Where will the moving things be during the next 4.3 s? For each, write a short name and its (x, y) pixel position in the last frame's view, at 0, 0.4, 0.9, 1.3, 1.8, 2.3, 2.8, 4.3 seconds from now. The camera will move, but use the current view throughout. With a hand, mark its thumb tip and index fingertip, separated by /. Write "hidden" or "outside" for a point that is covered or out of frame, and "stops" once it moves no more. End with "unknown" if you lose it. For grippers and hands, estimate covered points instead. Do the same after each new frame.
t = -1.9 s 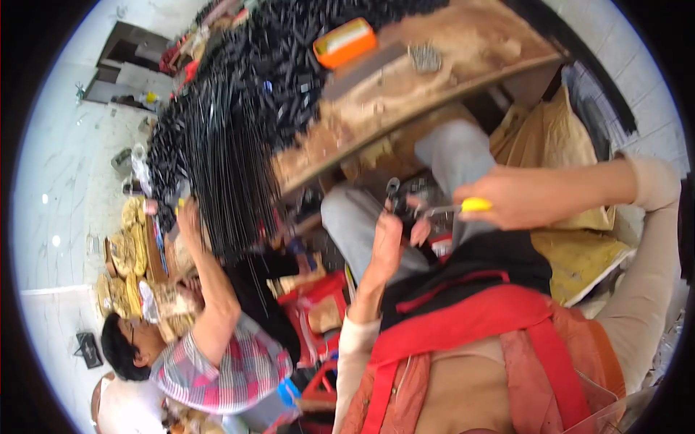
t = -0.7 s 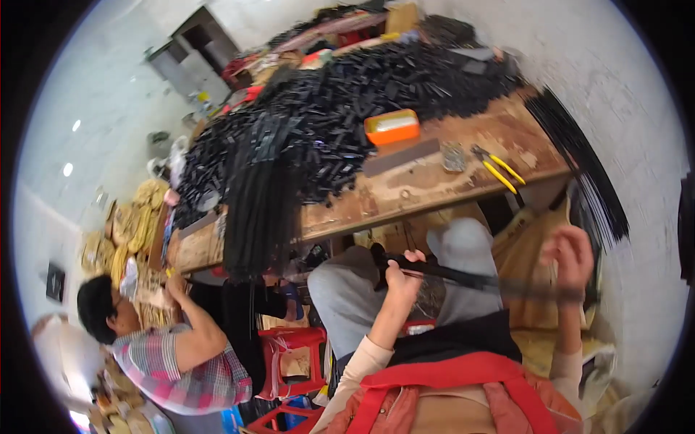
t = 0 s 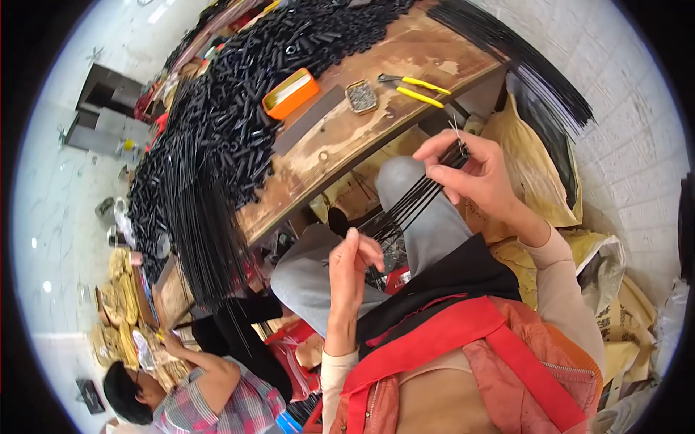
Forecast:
black umbrella rib assembly with runner: (410, 202) (427, 164) (379, 273) (374, 268) (366, 259) (365, 256) (349, 211) (365, 255)
left hand: (348, 234)/(373, 249) (421, 187)/(421, 169) (384, 275)/(377, 259) (377, 267)/(369, 260) (375, 264)/(358, 264) (365, 251)/(358, 248) (344, 211)/(332, 213) (371, 239)/(366, 209)
right hand: (435, 176)/(421, 160) (428, 136)/(416, 121) (380, 280)/(368, 265) (375, 278)/(376, 252) (368, 267)/(373, 247) (366, 243)/(366, 227) (364, 51)/(362, 45) (353, 206)/(356, 200)

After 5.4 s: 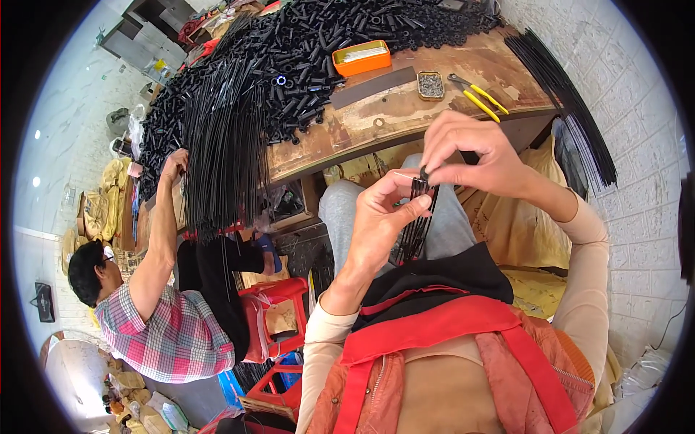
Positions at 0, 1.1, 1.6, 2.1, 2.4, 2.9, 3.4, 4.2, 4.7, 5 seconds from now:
yellow-handled cutting pliers: (475, 93) (475, 93) (475, 93) (475, 93) (475, 93) (475, 93) (489, 89) (424, 188) (446, 249) (436, 210)
black umbrella rib assembly with runner: (415, 222) (386, 203) (368, 212) (365, 208) (367, 211) (362, 184) (394, 186) (391, 233) (396, 247) (389, 237)
small black plastic notch cap: (422, 173) (357, 157) (330, 160) (331, 153) (334, 159) (331, 154) (380, 153) (378, 205) (390, 234) (377, 215)
left hand: (430, 201)/(428, 188) (379, 175)/(354, 153) (351, 173)/(326, 152) (333, 160)/(335, 142) (344, 162)/(339, 146) (343, 153)/(337, 139) (393, 152)/(392, 153) (401, 209)/(400, 177) (413, 247)/(416, 214) (398, 223)/(398, 189)
right hand: (434, 182)/(437, 170) (394, 176)/(388, 167) (367, 211)/(370, 210) (362, 204)/(367, 203) (359, 202)/(365, 196) (428, 161)/(434, 158) (486, 96)/(489, 91) (437, 193)/(414, 162) (449, 284)/(436, 250) (452, 219)/(438, 191)

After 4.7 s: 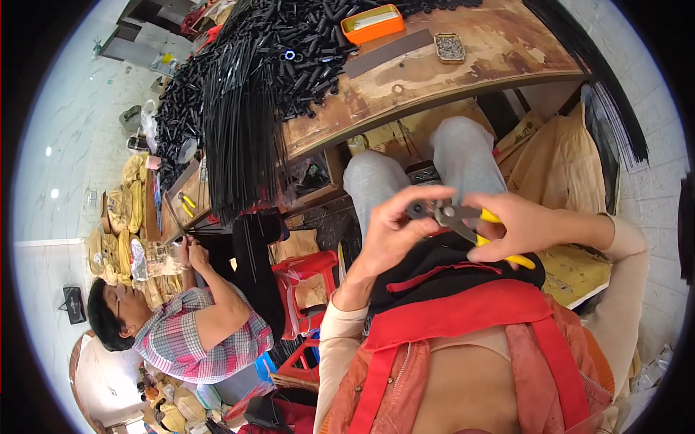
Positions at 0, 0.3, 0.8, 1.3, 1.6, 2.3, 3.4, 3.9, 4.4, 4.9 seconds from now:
yellow-handled cutting pliers: (478, 225) (467, 182) (464, 188) (460, 197) (448, 175) (457, 181) (443, 17) (458, 39) (456, 107) (460, 134)
black umbrella rib assembly with runner: (424, 222) (416, 211) (411, 207) (406, 206) (402, 205) (406, 203) (405, 192) (403, 216) (419, 202) (429, 201)
small black plastic notch cap: (417, 208) (402, 188) (396, 184) (391, 180) (384, 175) (395, 179) (391, 166) (382, 176) (401, 160) (415, 162)
left hand: (442, 222)/(444, 186) (425, 196)/(424, 158) (418, 194)/(426, 167) (407, 193)/(419, 162) (405, 185)/(417, 156) (409, 185)/(408, 173) (407, 165)/(412, 152) (394, 175)/(402, 159) (398, 165)/(411, 138) (401, 163)/(426, 134)
right hand: (481, 263)/(467, 225) (484, 191)/(468, 161) (481, 209)/(465, 164) (475, 226)/(464, 199) (465, 209)/(460, 179) (458, 199)/(470, 196) (449, 30)/(454, 31) (440, 48)/(439, 55) (438, 135)/(432, 138) (435, 153)/(430, 159)

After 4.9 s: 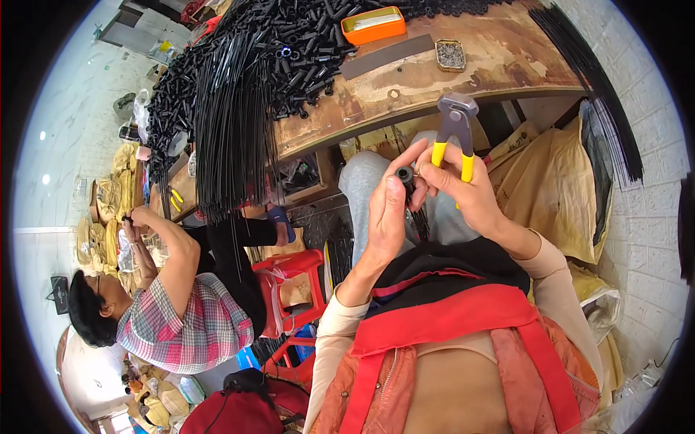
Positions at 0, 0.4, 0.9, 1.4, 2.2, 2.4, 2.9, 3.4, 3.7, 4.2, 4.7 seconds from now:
yellow-handled cutting pliers: (454, 152) (452, 160) (451, 154) (457, 172) (451, 200) (455, 200) (464, 214) (498, 94) (511, 69) (515, 66) (515, 66)
black umbrella rib assembly with runner: (417, 215) (414, 218) (412, 220) (411, 220) (400, 220) (401, 224) (407, 231) (249, 189) (263, 224) hidden hidden
small black plastic notch cap: (405, 175) (402, 175) (404, 175) (405, 174) (391, 178) (394, 184) (402, 198) (82, 137) hidden hidden hidden
left hand: (391, 176)/(419, 145) (390, 176)/(415, 146) (392, 177)/(416, 146) (394, 177)/(414, 146) (370, 176)/(408, 184) (377, 188)/(408, 191) (388, 200)/(419, 203) (91, 135)/(120, 96) (167, 142)/(223, 143) (336, 241)/(330, 233) (345, 245)/(345, 237)
right hand: (427, 168)/(421, 172) (424, 175)/(418, 175) (423, 171)/(420, 174) (419, 178)/(421, 174) (456, 211)/(436, 192) (459, 210)/(458, 210) (473, 226)/(476, 226) (494, 110)/(500, 112) (514, 73)/(520, 65) (578, 77)/(580, 76) (577, 46)/(582, 47)

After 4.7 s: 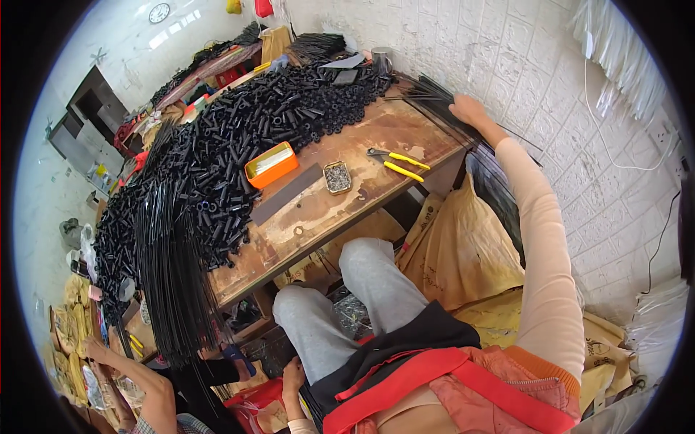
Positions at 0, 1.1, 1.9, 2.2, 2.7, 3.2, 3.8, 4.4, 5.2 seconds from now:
bundle of loose black umbrella ribs: (462, 111) (225, 267) (236, 246) (256, 213) (264, 234) (206, 278) (219, 258) (231, 274) (261, 251)
left hand: (302, 364)/(299, 357) (261, 309)/(275, 301) (246, 267)/(252, 263) (261, 236)/(276, 224) (276, 243)/(291, 230) (224, 274)/(235, 264) (236, 280)/(247, 268) (235, 277)/(251, 276) (247, 250)/(281, 234)
right hand: (451, 107)/(456, 104) (201, 146)/(198, 151) (454, 135)/(457, 135) (453, 115)/(454, 115) (273, 194)/(277, 189) (244, 167)/(260, 195) (199, 173)/(235, 178) (223, 165)/(239, 174) (204, 146)/(204, 173)

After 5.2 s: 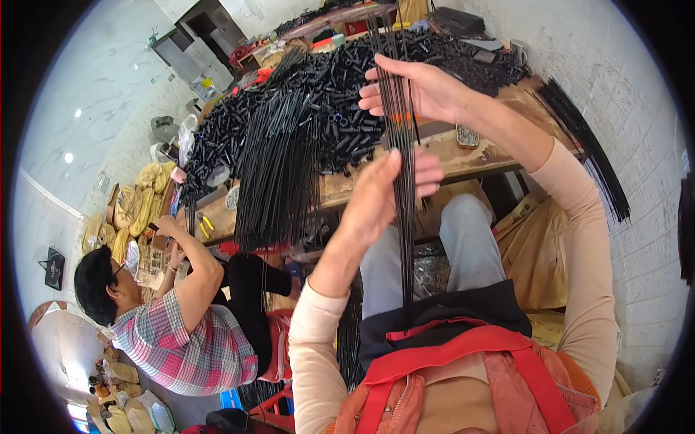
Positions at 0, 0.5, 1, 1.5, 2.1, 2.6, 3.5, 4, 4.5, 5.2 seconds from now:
bundle of loose black umbrella ribs: (403, 157) (423, 168) (411, 144) (411, 166) (407, 164) (405, 151) (399, 148) (399, 144) (396, 152) (398, 151)
left hand: (395, 149)/(422, 152) (416, 166)/(439, 171) (404, 147)/(426, 149) (387, 132)/(411, 133) (407, 173)/(409, 158) (409, 170)/(413, 151) (417, 180)/(415, 147) (408, 150)/(400, 126) (398, 145)/(399, 135) (401, 151)/(401, 136)
right hand: (381, 56)/(368, 80) (406, 105)/(388, 110) (397, 115)/(381, 117) (418, 211)/(411, 211) (413, 201)/(403, 191) (441, 132)/(434, 125) (413, 106)/(414, 106) (418, 114)/(412, 108) (434, 147)/(408, 131) (436, 147)/(416, 130)

